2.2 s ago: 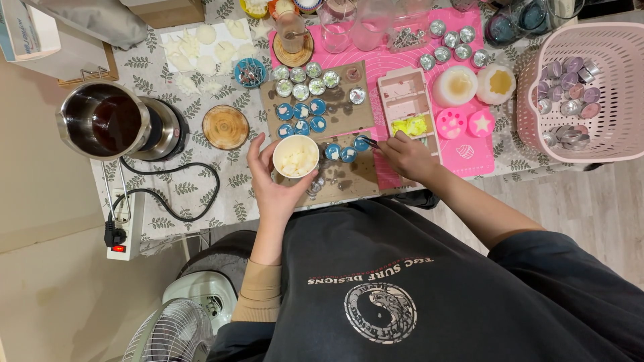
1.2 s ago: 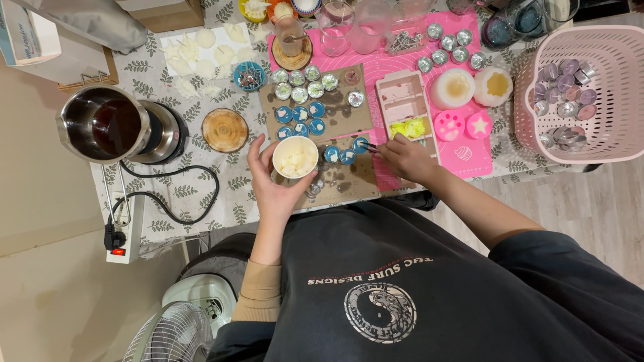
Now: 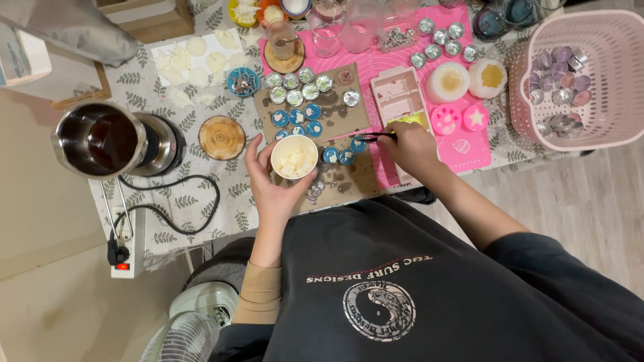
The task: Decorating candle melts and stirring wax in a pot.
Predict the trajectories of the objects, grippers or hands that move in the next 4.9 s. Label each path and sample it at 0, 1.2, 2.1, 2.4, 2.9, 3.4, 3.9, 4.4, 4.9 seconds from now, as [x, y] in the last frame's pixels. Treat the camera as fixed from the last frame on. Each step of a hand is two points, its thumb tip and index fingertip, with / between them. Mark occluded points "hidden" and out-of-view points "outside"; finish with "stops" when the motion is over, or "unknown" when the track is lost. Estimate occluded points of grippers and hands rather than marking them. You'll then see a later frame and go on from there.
paper cup of wax pieces: [294, 158] [271, 142] [267, 142] stops
black tweezers: [374, 137] [374, 151] [371, 150] [373, 151] [375, 153] [370, 152] stops
left hand: [315, 173]/[259, 135] [287, 168]/[245, 110] [281, 168]/[238, 111] stops
right hand: [379, 139]/[385, 135] [374, 157]/[381, 149] [372, 155]/[379, 149] [373, 155]/[379, 152] [375, 156]/[380, 154] [371, 159]/[376, 154] [369, 157]/[374, 155] stops

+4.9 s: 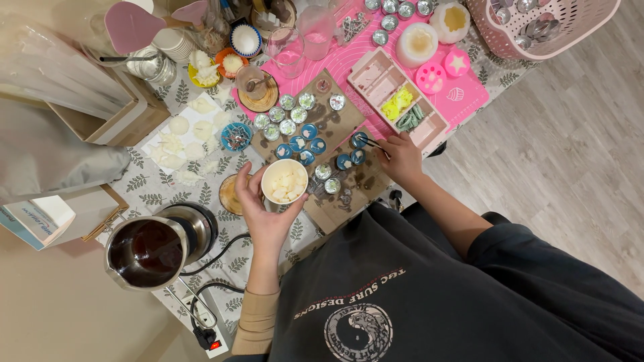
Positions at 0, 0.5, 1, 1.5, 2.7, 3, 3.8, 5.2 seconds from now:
paper cup of wax pieces: [285, 182] [292, 176] [331, 161] [339, 80] [351, 58] [360, 39] stops
black tweezers: [373, 144] [350, 150] [344, 137] [349, 51] [360, 36] [372, 38] stops
steel melting pot: [146, 253] [146, 253] [146, 253] [146, 253] [146, 253] [146, 253] [146, 253] [24, 315]
long metal spoon: hidden hidden hidden [268, 55] [268, 55] [268, 55] [266, 83] outside
left hand: [305, 196]/[247, 164] [308, 190]/[258, 158] [345, 176]/[305, 137] [361, 87]/[324, 42] [362, 75]/[340, 32] [343, 142]/[311, 113] [184, 289]/[186, 278] [159, 300]/[184, 305]
right hand: [376, 151]/[379, 147] [353, 155]/[357, 143] [342, 146]/[349, 135] [430, 75]/[434, 47] [459, 79]/[454, 65] [388, 93]/[388, 78] [325, 47]/[336, 47] [103, 236]/[105, 227]

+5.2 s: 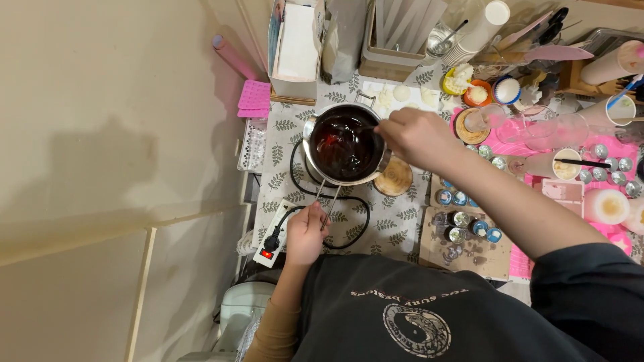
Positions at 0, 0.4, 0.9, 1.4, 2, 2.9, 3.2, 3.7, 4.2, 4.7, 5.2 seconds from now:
long metal spoon: [364, 131] [375, 122] [360, 153] [360, 161] [364, 163] [368, 163] [367, 163] [367, 164] [371, 159] [365, 165] [370, 164]
right hand: [380, 136]/[388, 132] [396, 127]/[406, 124] [386, 156]/[393, 155] [391, 160]/[395, 159] [402, 166]/[401, 171] [393, 167]/[399, 168] [399, 165]/[405, 166] [401, 169]/[402, 174] [402, 165]/[403, 167] [392, 171]/[394, 172] [401, 173]/[396, 182]

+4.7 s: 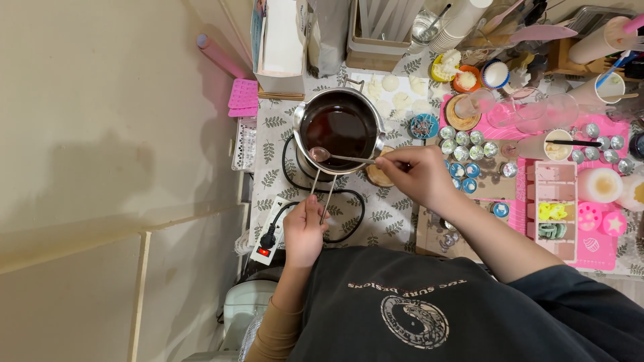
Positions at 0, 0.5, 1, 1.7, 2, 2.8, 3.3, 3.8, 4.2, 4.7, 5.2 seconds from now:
steel melting pot: [339, 131] [340, 130] [338, 128] [314, 125] [318, 125] [335, 126] [336, 127] [342, 127] [337, 124] stops
long metal spoon: [347, 158] [352, 156] [371, 142] [447, 135] [443, 135] [390, 120] [370, 132] [360, 149] [361, 157] [361, 167] [358, 165]
wax-soaked wick string: hidden [315, 149] [329, 131] [422, 119] [421, 123] hidden hidden hidden hidden hidden hidden
left hand: [312, 197]/[324, 216] [312, 195]/[325, 215] [313, 195]/[325, 213] [289, 192]/[302, 209] [292, 193]/[304, 211] [305, 192]/[317, 211] stops
right hand: [380, 162]/[382, 163] [389, 164]/[385, 173] [412, 151]/[406, 159] [465, 143]/[462, 149] [458, 142]/[459, 145] [426, 131]/[431, 131] [398, 133]/[404, 134] [387, 150]/[393, 151] [394, 159]/[401, 161] [393, 181]/[399, 178] [393, 172]/[399, 173]

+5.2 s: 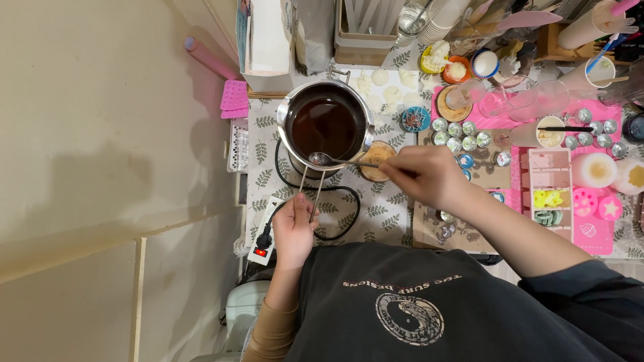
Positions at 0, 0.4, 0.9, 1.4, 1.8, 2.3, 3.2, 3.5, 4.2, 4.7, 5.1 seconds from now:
steel melting pot: [326, 125] [328, 126] [328, 124] [309, 128] [310, 127] [318, 126] [325, 126] stops
long metal spoon: [348, 163] [350, 156] [371, 135] [432, 126] [432, 127] [431, 100] [352, 145] [343, 153] [355, 135] [353, 156] [348, 160]
left hand: [301, 194]/[313, 214] [302, 195]/[314, 215] [301, 195]/[313, 215] [284, 197]/[299, 214] [284, 198]/[298, 215] [292, 196]/[306, 216] stops
right hand: [384, 169]/[389, 170] [389, 155]/[388, 160] [415, 138]/[413, 146] [454, 135]/[453, 139] [448, 139]/[453, 144] [471, 117]/[474, 119] [379, 149]/[384, 149] [370, 158]/[375, 161] [384, 144]/[392, 145] [381, 159]/[386, 162] [383, 164]/[386, 165]

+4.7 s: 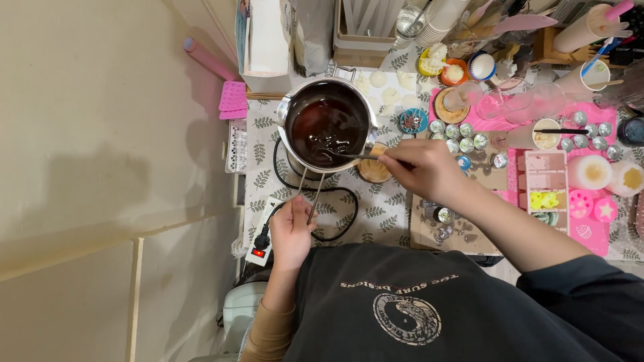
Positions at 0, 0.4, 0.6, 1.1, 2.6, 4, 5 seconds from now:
long metal spoon: [354, 156] [349, 160] [356, 142] [373, 139] [366, 135] [348, 165] [347, 163]
right hand: [382, 160]/[388, 162] [384, 165]/[387, 165] [392, 151]/[398, 151] [398, 144]/[406, 146] [389, 143]/[396, 146] [384, 176]/[389, 177] [383, 171]/[384, 177]

